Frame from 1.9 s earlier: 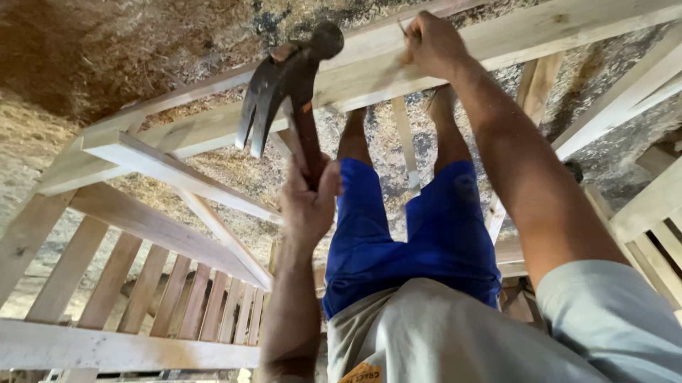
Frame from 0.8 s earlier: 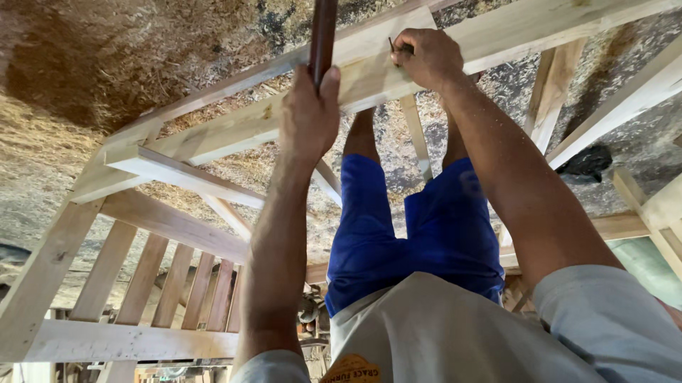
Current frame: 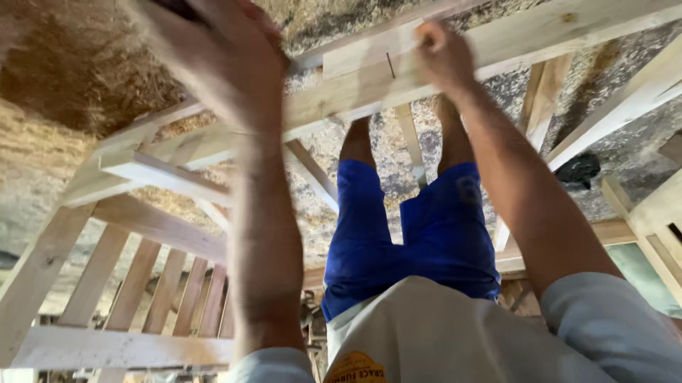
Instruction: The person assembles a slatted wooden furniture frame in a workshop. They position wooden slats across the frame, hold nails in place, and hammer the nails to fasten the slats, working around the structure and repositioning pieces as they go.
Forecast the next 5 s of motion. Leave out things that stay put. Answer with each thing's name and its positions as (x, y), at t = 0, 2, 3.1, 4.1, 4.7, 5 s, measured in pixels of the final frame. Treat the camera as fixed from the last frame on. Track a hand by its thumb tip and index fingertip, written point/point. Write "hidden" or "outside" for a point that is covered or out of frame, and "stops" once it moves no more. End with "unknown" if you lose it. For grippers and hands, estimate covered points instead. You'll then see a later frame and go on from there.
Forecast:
claw hammer with wooden handle: (181, 9) (364, 90) (339, 126) (337, 112) (326, 47) (315, 17)
steel nail: hidden hidden (401, 71) (390, 51) stops
left hand: (248, 14)/(256, 23) (363, 107)/(342, 95) (350, 159)/(338, 165) (347, 147)/(331, 151) (336, 79)/(323, 93) (336, 40)/(319, 47)
right hand: (415, 44)/(414, 35) (467, 45)/(465, 31) (404, 66)/(408, 60) (389, 60)/(395, 58) stops

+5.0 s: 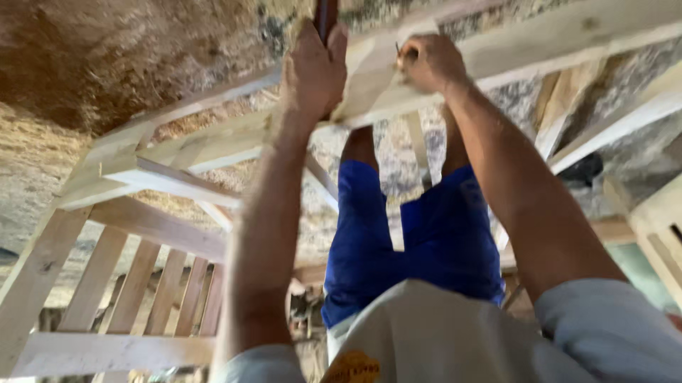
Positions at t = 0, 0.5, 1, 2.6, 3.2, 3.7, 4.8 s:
claw hammer with wooden handle: (325, 15) (360, 59) (352, 56) hidden hidden hidden (345, 119)
steel nail: (397, 49) (397, 57) (401, 64) (401, 64) hidden hidden hidden
left hand: (347, 40)/(327, 47) (350, 65)/(335, 71) (342, 79)/(327, 76) outside/(254, 13) (306, 24)/(290, 8) (375, 61)/(354, 76) (362, 148)/(358, 158)
right hand: (396, 60)/(401, 58) (399, 60)/(401, 56) (454, 47)/(461, 52) (456, 46)/(459, 50) (456, 48)/(463, 50) (456, 50)/(462, 55) (458, 38)/(457, 39)

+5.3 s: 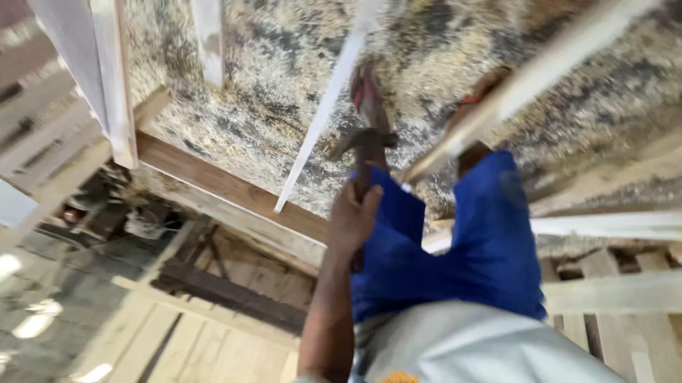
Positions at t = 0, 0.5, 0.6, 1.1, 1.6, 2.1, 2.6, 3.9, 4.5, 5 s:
claw hammer with wooden handle: (362, 179) (331, 198) (322, 196) (317, 190) (296, 187) (264, 138) (285, 145) (246, 191) (245, 165) (238, 142)
long pale wooden slat: (209, 32) hidden hidden hidden outside outside outside (259, 95) (262, 65) (259, 35)
left hand: (377, 190)/(362, 189) (337, 198)/(341, 203) (326, 193)/(331, 196) (315, 183)/(323, 184) (291, 179)/(299, 179) (255, 128)/(265, 129) (283, 134)/(293, 131) (233, 203)/(231, 180) (224, 169)/(231, 150) (228, 125)/(237, 109)

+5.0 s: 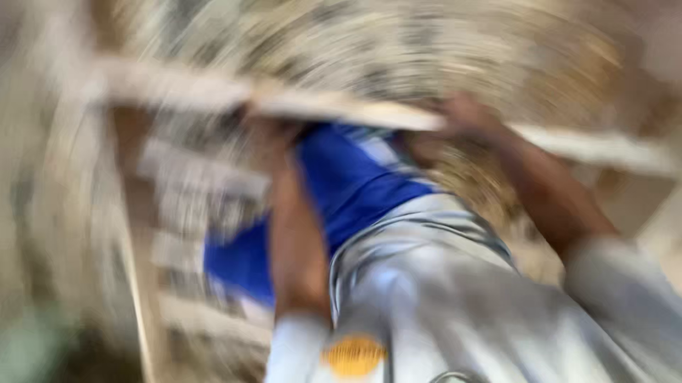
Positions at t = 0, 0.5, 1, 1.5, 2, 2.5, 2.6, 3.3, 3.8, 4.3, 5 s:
claw hammer with wooden handle: (241, 106) (269, 86) (272, 71) (266, 63) (222, 83) (223, 84) (223, 82) (223, 82) (235, 78) (232, 76) (250, 89)
long pale wooden slat: (378, 115) (380, 88) (390, 79) (387, 70) (393, 65) (398, 63) (396, 62) (399, 61) (400, 63) (399, 63) (387, 61)
left hand: (256, 82)/(271, 79) (248, 47)/(269, 49) (246, 33)/(266, 34) (241, 26)/(267, 37) (198, 57)/(219, 65) (198, 53)/(220, 63) (199, 53)/(221, 62) (205, 54)/(226, 62) (207, 47)/(217, 57) (215, 53)/(209, 61) (247, 63)/(254, 68)
right hand: (419, 145)/(419, 109) (434, 116)/(434, 87) (438, 105)/(440, 83) (439, 101)/(442, 74) (440, 98)/(444, 75) (440, 97)/(444, 68) (440, 96)/(443, 69) (440, 97)/(445, 64) (440, 95)/(445, 67) stops

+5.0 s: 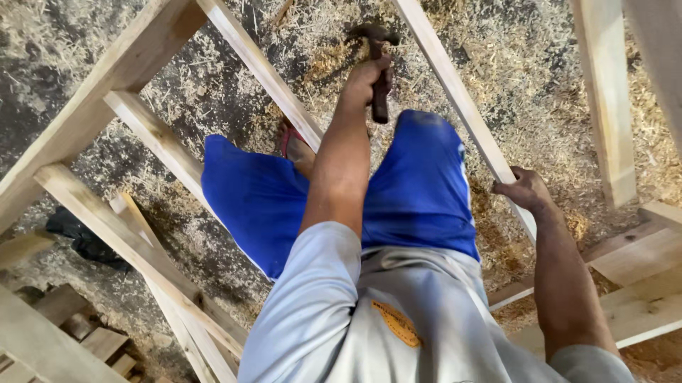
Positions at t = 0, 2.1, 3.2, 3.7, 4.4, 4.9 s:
claw hammer with wooden handle: (377, 66) (271, 34) outside outside outside outside
long pale wooden slat: (480, 136) outside stops
left hand: (398, 46)/(397, 55) (290, 42)/(283, 59) outside/(190, 8) outside outside outside
right hand: (493, 191)/(502, 175) outside unknown

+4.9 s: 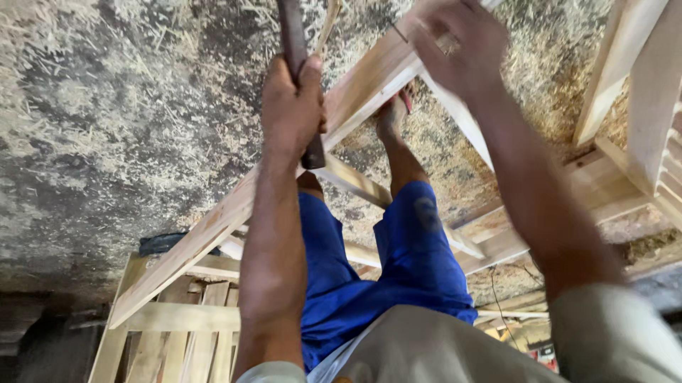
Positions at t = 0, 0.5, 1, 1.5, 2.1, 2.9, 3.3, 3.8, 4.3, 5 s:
claw hammer with wooden handle: (295, 53) (296, 42) (265, 53) (289, 60) (361, 143) (375, 102) (270, 117) (228, 94) (189, 73) (346, 56)
long pale wooden slat: (474, 138) (470, 131) (471, 133) (486, 156) (489, 165) (492, 170) (472, 129) (473, 133) (472, 130) (473, 127)
left hand: (314, 61)/(310, 70) (284, 26)/(296, 49) (287, 56)/(286, 74) (309, 78)/(299, 78) (370, 160)/(359, 161) (389, 114)/(376, 119) (285, 122)/(283, 126) unknown
right hand: (427, 39)/(433, 33) (448, 129)/(452, 100) (443, 122)/(450, 98) (429, 126)/(441, 101) (412, 104)/(429, 89) (420, 100)/(434, 84) (444, 106)/(453, 82) (451, 111)/(457, 91) (449, 110)/(459, 87) (451, 107)/(459, 84)

